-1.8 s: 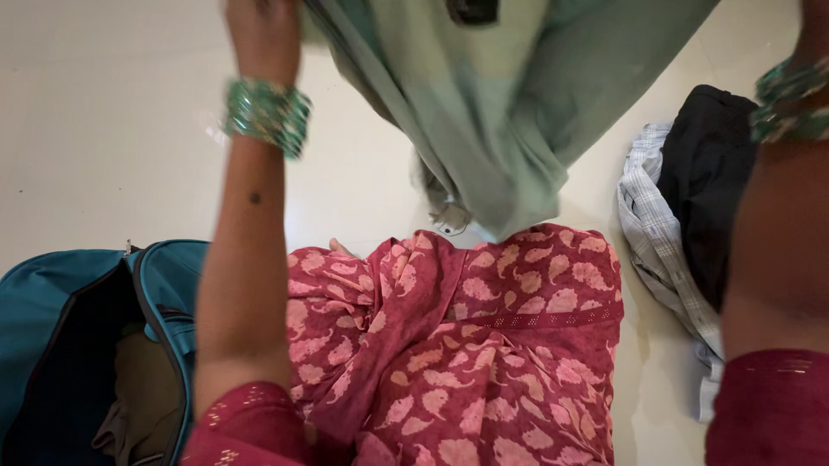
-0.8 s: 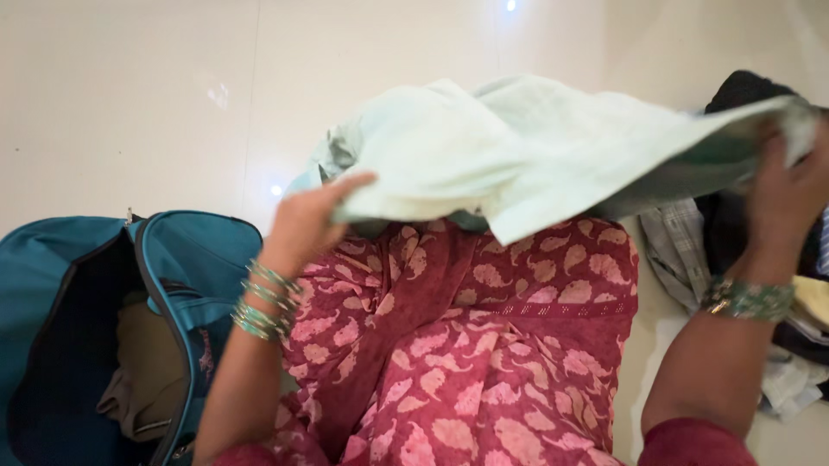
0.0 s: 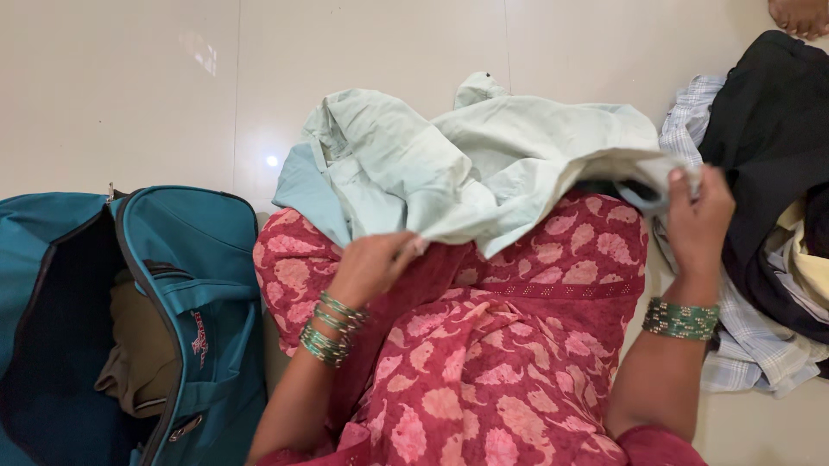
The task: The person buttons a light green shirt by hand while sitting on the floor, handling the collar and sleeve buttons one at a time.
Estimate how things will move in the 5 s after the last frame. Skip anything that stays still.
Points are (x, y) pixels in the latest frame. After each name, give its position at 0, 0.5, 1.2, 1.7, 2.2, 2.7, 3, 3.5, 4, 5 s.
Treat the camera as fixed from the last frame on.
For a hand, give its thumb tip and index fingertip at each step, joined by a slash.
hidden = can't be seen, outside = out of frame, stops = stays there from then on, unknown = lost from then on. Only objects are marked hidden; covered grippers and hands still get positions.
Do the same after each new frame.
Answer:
light green button-up shirt: (473, 175) (461, 180) (450, 179) (443, 169) (446, 169) (447, 167) (455, 171) (452, 176) stops
left hand: (420, 250)/(417, 245) (413, 256)/(413, 237) (455, 201)/(455, 189) (482, 203)/(457, 180) (500, 225)/(474, 196) (467, 205)/(460, 192) (398, 191)/(398, 189) (395, 223)/(396, 205) (388, 204)/(388, 208) (414, 236)/(416, 208)
right hand: (679, 171)/(680, 179) (657, 134)/(649, 134) (644, 93)/(634, 100) (588, 129)/(587, 136) (591, 144)/(598, 163) (632, 147)/(632, 169) (706, 145)/(695, 168) (732, 162)/(710, 186) (723, 167)/(736, 161) (746, 162)/(744, 162)

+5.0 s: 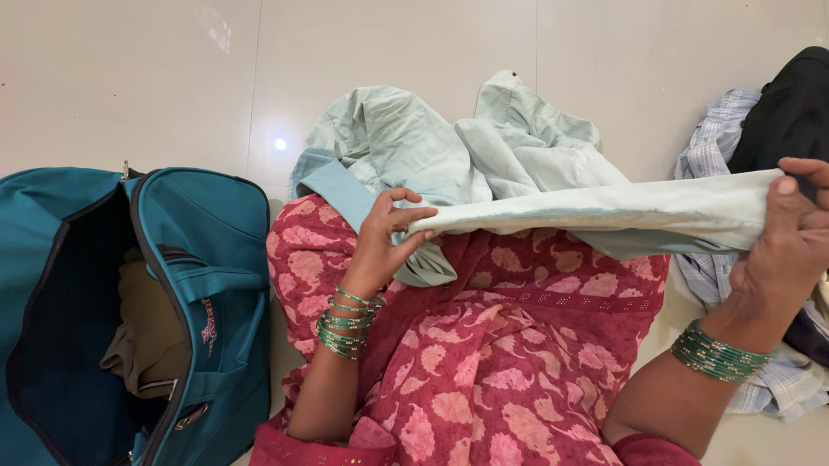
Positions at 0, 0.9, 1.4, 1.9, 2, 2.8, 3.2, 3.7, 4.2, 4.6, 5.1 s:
light green button-up shirt: (473, 179) (465, 174) (458, 175) (457, 179) (456, 179) (453, 174) (455, 174) (442, 175) stops
left hand: (431, 236)/(435, 207) (438, 242)/(446, 222) (448, 246)/(434, 233) (390, 238)/(378, 232) (375, 235)/(362, 231) (311, 222)/(294, 221) (308, 213)/(295, 212) (445, 212)/(438, 194) (489, 236)/(489, 201) (500, 243)/(493, 227) (501, 247)/(499, 225)
right hand: (782, 184)/(780, 184) (471, 256)/(469, 216) (456, 244)/(456, 232) (484, 265)/(495, 247) (495, 266)/(506, 249) (576, 220)/(575, 208) (607, 197)/(604, 198) (577, 193)/(606, 163) (525, 230)/(528, 202) (519, 232)/(524, 218) (520, 234)/(528, 225)

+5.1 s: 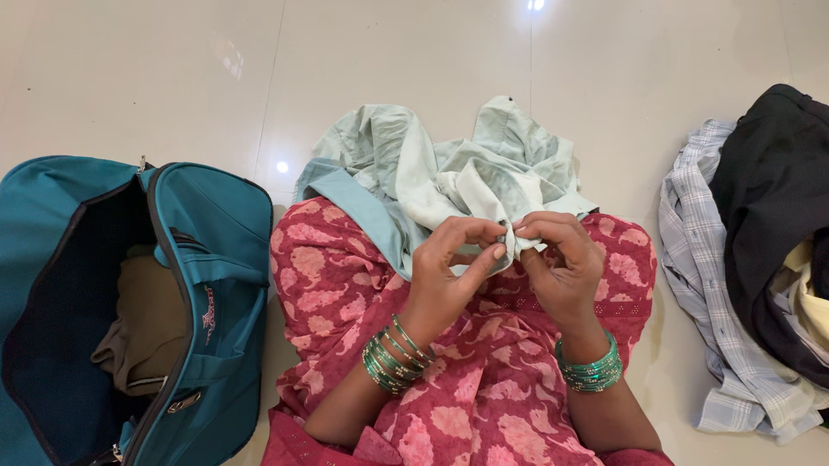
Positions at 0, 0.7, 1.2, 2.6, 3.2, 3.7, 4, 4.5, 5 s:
left hand: (500, 249)/(499, 228) (504, 251)/(512, 236) (501, 256)/(506, 244) (489, 238)/(493, 218) (451, 214)/(463, 194) (443, 212)/(457, 200) (457, 230)/(468, 220) (475, 244)/(477, 227) (479, 244)/(478, 231)
right hand: (518, 240)/(525, 231) (523, 261)/(524, 251) (518, 259)/(517, 248) (521, 249)/(511, 234) (510, 258)/(508, 246) (518, 250)/(517, 238) (509, 244)/(508, 233) (497, 244)/(496, 234) (497, 248)/(495, 239)

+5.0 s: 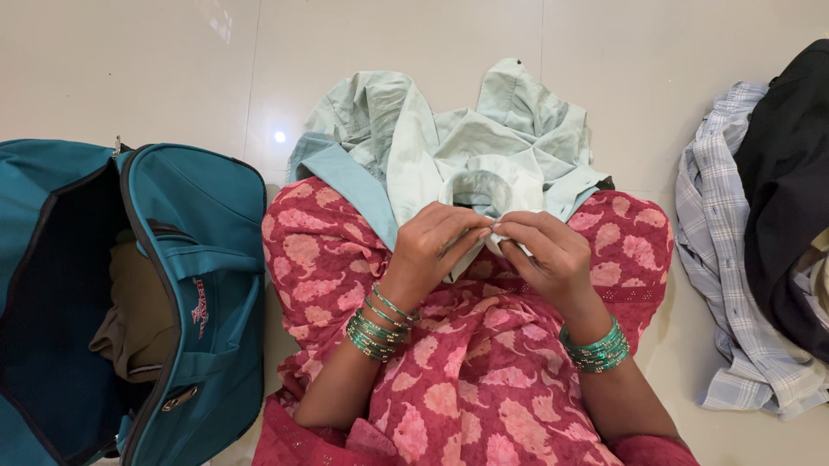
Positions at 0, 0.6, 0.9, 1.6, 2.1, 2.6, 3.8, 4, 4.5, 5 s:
left hand: (483, 232)/(482, 218) (484, 236)/(485, 223) (485, 233)/(485, 221) (485, 246)/(485, 234) (484, 248)/(482, 236) (478, 250)/(467, 212) (492, 256)/(491, 240) (491, 252)/(492, 238) (487, 249)/(485, 235) (486, 248)/(483, 235)
right hand: (502, 235)/(501, 226) (506, 241)/(506, 228) (505, 239)/(501, 228) (509, 243)/(521, 238) (505, 244)/(506, 235) (502, 248)/(502, 238) (512, 237)/(504, 233) stops

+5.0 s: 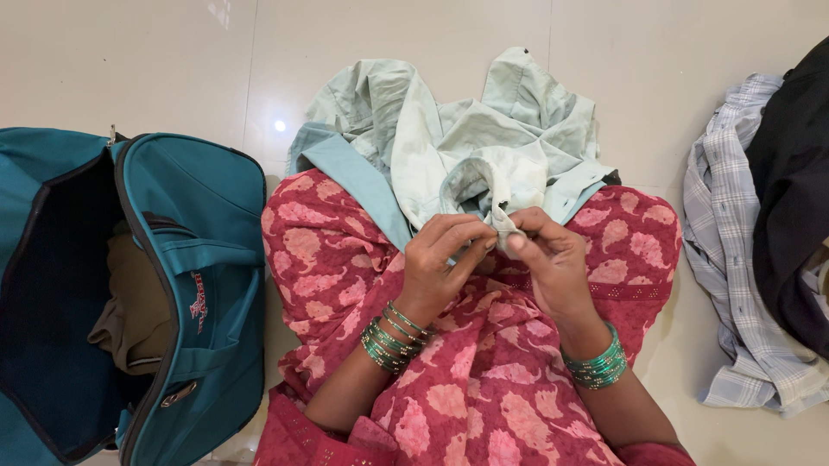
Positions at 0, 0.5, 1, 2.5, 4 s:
left hand: (488, 243)/(486, 230) (488, 241)/(483, 227) (495, 243)/(491, 229) (491, 249)/(494, 235) (479, 238)/(460, 196)
right hand: (516, 235)/(508, 226) (518, 241)/(512, 228) (513, 240)/(514, 226) (509, 243)/(515, 236) (490, 246)/(493, 236)

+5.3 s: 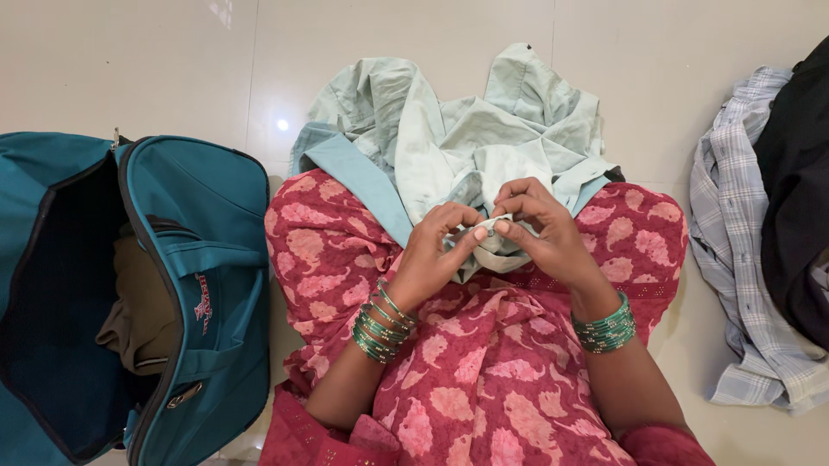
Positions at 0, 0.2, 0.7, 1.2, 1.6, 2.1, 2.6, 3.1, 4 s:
light green button-up shirt: (453, 148) (454, 147) (455, 145) (452, 145) (450, 144) (445, 142) (448, 147) (449, 139) (467, 138)
left hand: (484, 231)/(480, 223) (482, 229)/(479, 222) (475, 215)/(470, 208) (476, 214)/(470, 216) (467, 210)/(468, 214) (457, 205)/(458, 198) (430, 156)/(434, 153) (407, 61)/(407, 59) (412, 26)/(398, 6)
right hand: (499, 227)/(494, 216) (497, 224)/(494, 217) (486, 223)/(498, 211) (476, 231)/(487, 222) (476, 234)/(482, 224) (470, 211)/(478, 202) (473, 218)/(485, 203) (531, 206)/(547, 194) (525, 255)/(517, 213)

